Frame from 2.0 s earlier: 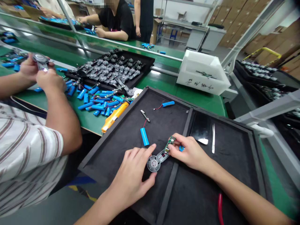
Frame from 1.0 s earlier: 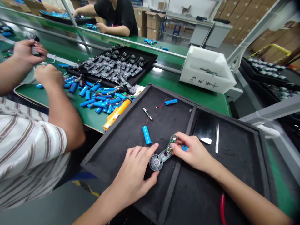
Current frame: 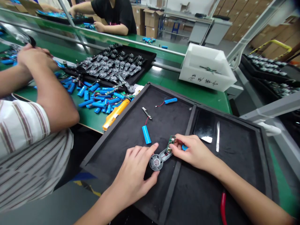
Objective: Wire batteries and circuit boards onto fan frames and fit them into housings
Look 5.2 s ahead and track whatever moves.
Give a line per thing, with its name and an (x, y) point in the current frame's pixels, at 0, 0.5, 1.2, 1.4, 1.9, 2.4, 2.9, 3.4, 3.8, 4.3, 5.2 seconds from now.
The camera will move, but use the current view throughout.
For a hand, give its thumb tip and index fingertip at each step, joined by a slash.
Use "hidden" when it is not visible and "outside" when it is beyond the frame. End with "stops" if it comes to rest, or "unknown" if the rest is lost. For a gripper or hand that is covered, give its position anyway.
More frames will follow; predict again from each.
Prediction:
black and silver fan frame: (160, 159) (161, 159) (160, 160) (160, 160) (160, 159) (161, 159) (161, 160) (162, 162) (162, 163) (157, 160) (168, 169)
left hand: (154, 168)/(159, 146) (154, 168)/(159, 146) (155, 172)/(159, 156) (155, 170)/(160, 157) (155, 169)/(161, 158) (155, 169)/(161, 157) (156, 170)/(161, 159) (155, 174)/(162, 161) (158, 174)/(163, 156) (150, 172)/(157, 154) (167, 185)/(167, 151)
right hand: (171, 146)/(176, 150) (171, 147)/(176, 150) (171, 147)/(175, 150) (170, 147)/(174, 150) (170, 147)/(174, 150) (170, 147)/(175, 150) (170, 147)/(174, 150) (170, 146)/(175, 150) (170, 145)/(174, 150) (170, 147)/(172, 151) (171, 169)/(163, 155)

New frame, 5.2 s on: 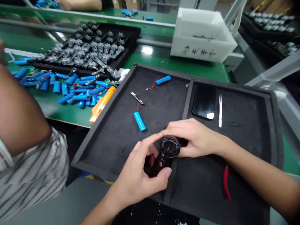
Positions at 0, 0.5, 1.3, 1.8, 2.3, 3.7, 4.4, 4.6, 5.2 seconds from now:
black and silver fan frame: (166, 153) (168, 151) (168, 151) (165, 144) (148, 143) (170, 175) (170, 175) (170, 175) (176, 129)
blue battery wired to circuit board: hidden hidden hidden (167, 132) (161, 133) (154, 150) (166, 152) (165, 154) (156, 142)
red-handled cutting pliers: (226, 179) (226, 179) (226, 179) (226, 179) (226, 179) (226, 179) (226, 179) (237, 164) (262, 181)
metal tweezers: (220, 111) (220, 111) (220, 111) (220, 111) (218, 112) (230, 113) stops
left hand: (167, 169)/(163, 135) (170, 167)/(165, 133) (170, 165)/(166, 132) (165, 154)/(164, 137) (150, 149)/(147, 134) (147, 156)/(150, 157) (160, 156)/(174, 131) (153, 154)/(167, 146) (168, 141)/(166, 140)
right hand: (170, 152)/(160, 139) (170, 150)/(160, 137) (170, 149)/(163, 137) (170, 151)/(157, 128) (218, 111)/(217, 98) (162, 149)/(156, 146) (192, 153)/(178, 142) (221, 172)/(228, 156) (273, 186)/(253, 177)

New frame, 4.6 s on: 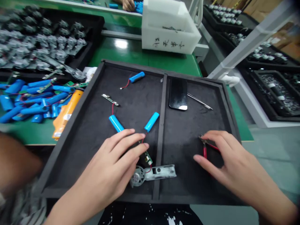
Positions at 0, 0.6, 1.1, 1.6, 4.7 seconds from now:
black and silver fan frame: (152, 173) (151, 129) (159, 146) (163, 153) (146, 171)
blue battery wired to circuit board: (146, 154) (122, 146) (133, 147) (143, 151) (143, 15)
blue battery wired to circuit board: (114, 117) (114, 117) (114, 117) (114, 117) (106, 108)
red-handled cutting pliers: (208, 147) (228, 154) (181, 196) (168, 180) (189, 127)
left hand: (134, 157)/(146, 147) (146, 141)/(144, 141) (147, 149)/(149, 151) (147, 158)/(154, 153) (106, 123)/(104, 120)
right hand: (197, 156)/(202, 141) (234, 156)/(222, 153) outside/(171, 217) (166, 199)/(157, 177) (181, 98)/(181, 94)

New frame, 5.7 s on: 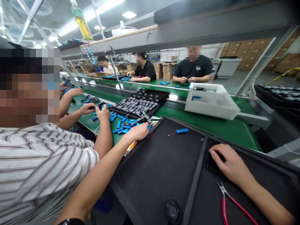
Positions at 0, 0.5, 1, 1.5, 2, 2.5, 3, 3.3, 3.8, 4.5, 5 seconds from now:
black and silver fan frame: (173, 214) (173, 214) (173, 214) (173, 214) (172, 198) (171, 168) stops
blue battery wired to circuit board: hidden hidden hidden hidden (163, 162) (157, 152) (154, 168) (164, 178) (177, 203) (178, 203) (178, 210)
left hand: (151, 131)/(149, 128) (135, 126)/(134, 122) (132, 135)/(130, 133) (132, 127)/(135, 129) (161, 164)/(165, 162) (160, 155)/(158, 152) (153, 171)/(156, 167) (165, 181)/(168, 175) (174, 204)/(182, 199) (174, 205)/(181, 197) (175, 211)/(181, 210)
right hand: (211, 153)/(211, 153) (211, 153)/(210, 153) (211, 154)/(211, 153) (202, 174)/(197, 167) (174, 191)/(167, 173) (158, 161)/(159, 150) (160, 169)/(157, 170) (169, 182)/(168, 181) (183, 207)/(180, 207) (184, 209)/(182, 208) (182, 212)/(182, 215)

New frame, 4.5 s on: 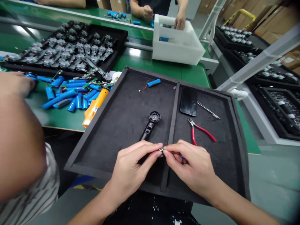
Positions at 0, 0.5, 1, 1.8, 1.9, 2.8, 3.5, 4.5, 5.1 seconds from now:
black and silver fan frame: (150, 126) (150, 126) (150, 126) (150, 126) (150, 126) (159, 142) (161, 144) (155, 149) (154, 151)
blue battery wired to circuit board: (162, 151) (163, 157) (161, 159) (121, 143) (116, 146) (142, 146) (146, 148) (151, 143) (151, 145)
left hand: (158, 155)/(165, 146) (160, 160)/(165, 156) (161, 161)/(166, 159) (118, 159)/(121, 148) unknown
right hand: (168, 153)/(166, 154) (166, 157)/(166, 158) (164, 158)/(166, 160) (131, 146)/(131, 147) (126, 152)/(125, 150) (165, 146)/(159, 130) (160, 147)/(152, 135) (158, 144)/(158, 145) (159, 146)/(158, 147)

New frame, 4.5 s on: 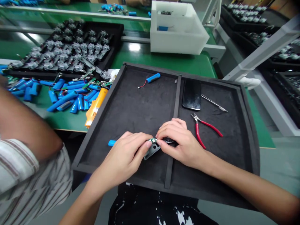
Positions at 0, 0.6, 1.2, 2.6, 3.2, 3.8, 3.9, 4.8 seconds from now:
black and silver fan frame: (156, 148) (155, 151) (155, 152) (155, 149) (148, 127) (155, 120) stops
blue battery wired to circuit board: (152, 142) (152, 143) (153, 145) (149, 145) (137, 133) (141, 128) stops
left hand: (150, 145)/(156, 144) (150, 146)/(154, 147) (150, 147)/(154, 148) (146, 149)/(152, 147) (140, 130)/(142, 135) (143, 126)/(142, 132) stops
right hand: (159, 142)/(159, 143) (160, 144)/(160, 146) (161, 145)/(160, 147) (158, 145)/(157, 139) (154, 127)/(150, 115) (191, 71)/(186, 76) stops

